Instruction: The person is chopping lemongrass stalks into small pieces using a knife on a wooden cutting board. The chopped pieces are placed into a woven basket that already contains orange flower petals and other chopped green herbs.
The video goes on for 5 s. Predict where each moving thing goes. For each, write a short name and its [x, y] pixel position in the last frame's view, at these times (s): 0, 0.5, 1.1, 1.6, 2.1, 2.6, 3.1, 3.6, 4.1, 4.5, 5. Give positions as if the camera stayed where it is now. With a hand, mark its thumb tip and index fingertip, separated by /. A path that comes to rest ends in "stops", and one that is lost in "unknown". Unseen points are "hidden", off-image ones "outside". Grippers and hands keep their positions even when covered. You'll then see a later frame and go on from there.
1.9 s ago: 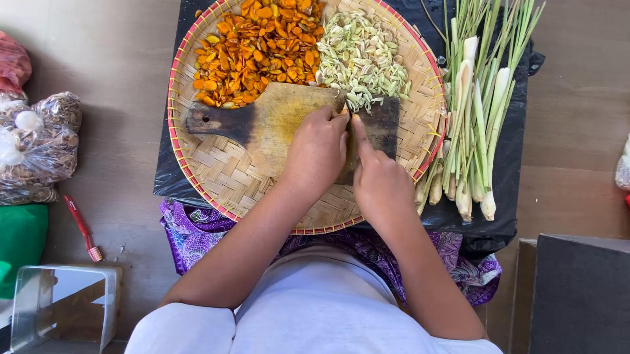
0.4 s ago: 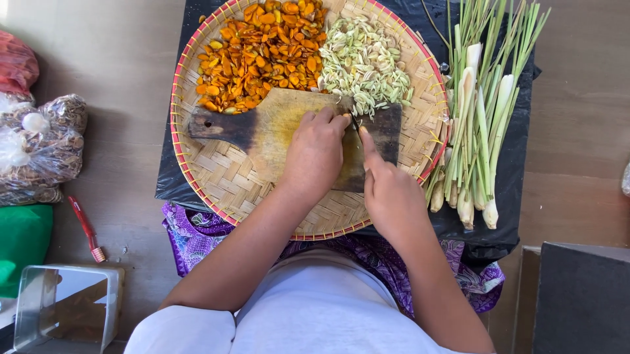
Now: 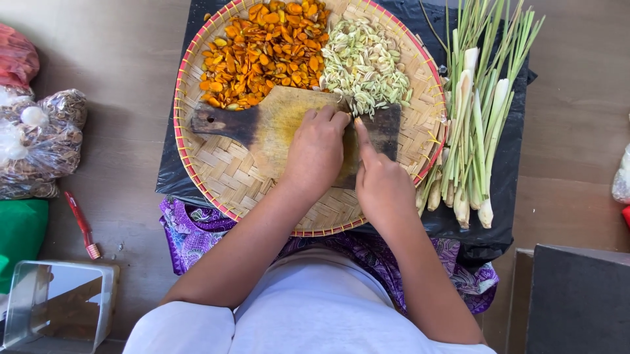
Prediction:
small kitchen knife: [353, 117] [356, 127] [364, 125] [369, 124] [368, 129] [369, 135] [393, 140] [373, 138] [387, 135] [364, 140] [366, 127]
left hand: [337, 129]/[347, 122] [338, 131]/[344, 123] [334, 137]/[340, 119] [343, 138]/[359, 117] [342, 126]/[362, 111] [334, 135]/[346, 122] [338, 139]/[346, 124] [333, 133]/[340, 103] [340, 132]/[351, 110] [340, 133]/[345, 108] [343, 136]/[359, 117]
right hand: [368, 164]/[360, 123] [371, 176]/[361, 134] [381, 173]/[367, 126] [390, 174]/[371, 131] [392, 173]/[370, 135] [391, 170]/[376, 139] [403, 163]/[395, 136] [387, 163]/[377, 138] [396, 156]/[385, 128] [380, 169]/[370, 140] [389, 162]/[371, 131]

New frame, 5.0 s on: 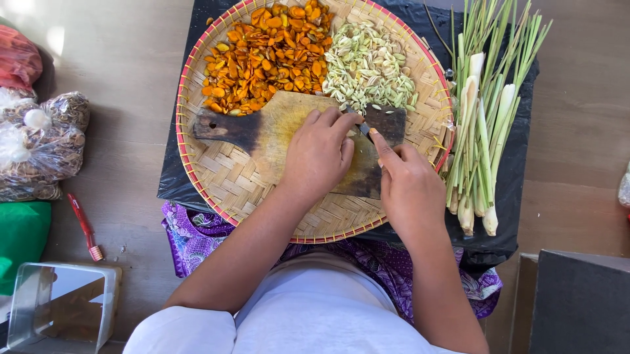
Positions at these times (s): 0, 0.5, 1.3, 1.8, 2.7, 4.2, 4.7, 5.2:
small kitchen knife: [366, 131] [368, 131] [373, 105] [388, 103] [367, 101] [378, 117] [363, 139] [352, 123]
left hand: [342, 139]/[359, 121] [336, 134]/[350, 90] [338, 134]/[351, 95] [335, 135]/[344, 109] [338, 136]/[342, 120] [339, 135]/[343, 124] [342, 140]/[348, 132] [341, 138]/[346, 135]
right hand: [390, 167]/[371, 134] [390, 147]/[377, 131] [384, 124]/[373, 100] [399, 135]/[395, 107] [379, 129]/[372, 107] [392, 151]/[384, 118] [374, 177]/[368, 134] [365, 173]/[357, 125]

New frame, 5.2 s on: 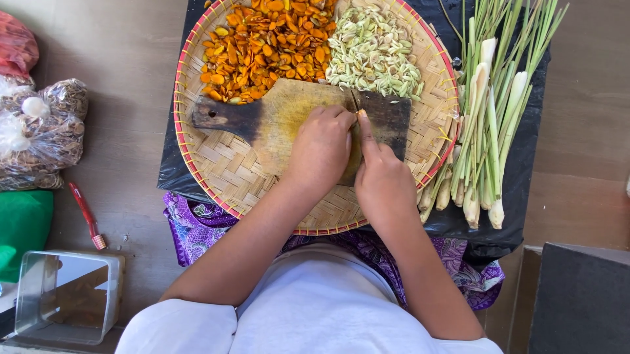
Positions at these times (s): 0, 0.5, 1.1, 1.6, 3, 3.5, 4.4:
small kitchen knife: [357, 111] [363, 128] [364, 130] [355, 111] [355, 107] [364, 124] [362, 120]
right hand: [369, 163]/[362, 113] [376, 182]/[369, 134] [378, 185]/[369, 137] [366, 164]/[361, 118] [370, 158]/[361, 108] [379, 178]/[370, 129] [375, 176]/[367, 125]

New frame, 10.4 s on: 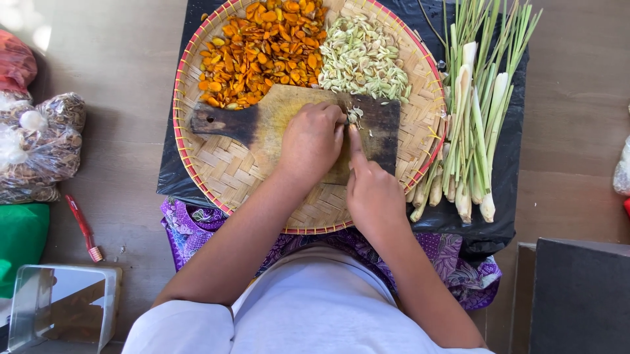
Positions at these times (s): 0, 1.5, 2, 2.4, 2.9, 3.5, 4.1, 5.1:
small kitchen knife: [348, 122] [353, 124] [357, 132] [347, 115] [350, 128] [356, 130] [345, 109] [357, 133]
right hand: [359, 174]/[355, 129] [362, 173]/[358, 131] [370, 184]/[362, 137] [356, 164]/[351, 119] [362, 179]/[357, 137] [372, 181]/[362, 134] [356, 159]/[350, 114] [373, 183]/[362, 138]

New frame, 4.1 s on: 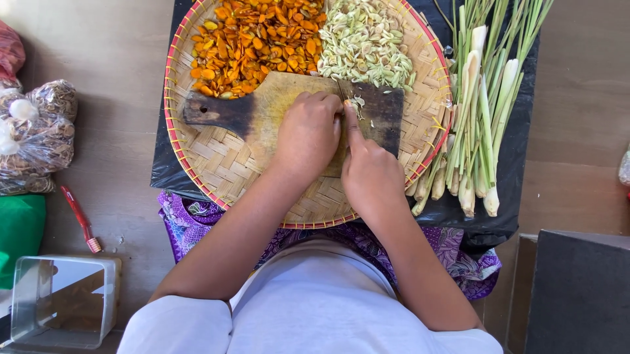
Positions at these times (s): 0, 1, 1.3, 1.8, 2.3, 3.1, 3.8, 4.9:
small kitchen knife: [345, 99] [357, 125] [354, 120] [357, 121] [358, 117] [355, 108] [360, 122] [357, 108]
right hand: [356, 153]/[350, 104] [374, 177]/[363, 131] [368, 177]/[359, 128] [370, 176]/[362, 129] [368, 169]/[362, 124] [364, 154]/[360, 112] [372, 174]/[365, 128] [369, 160]/[362, 114]

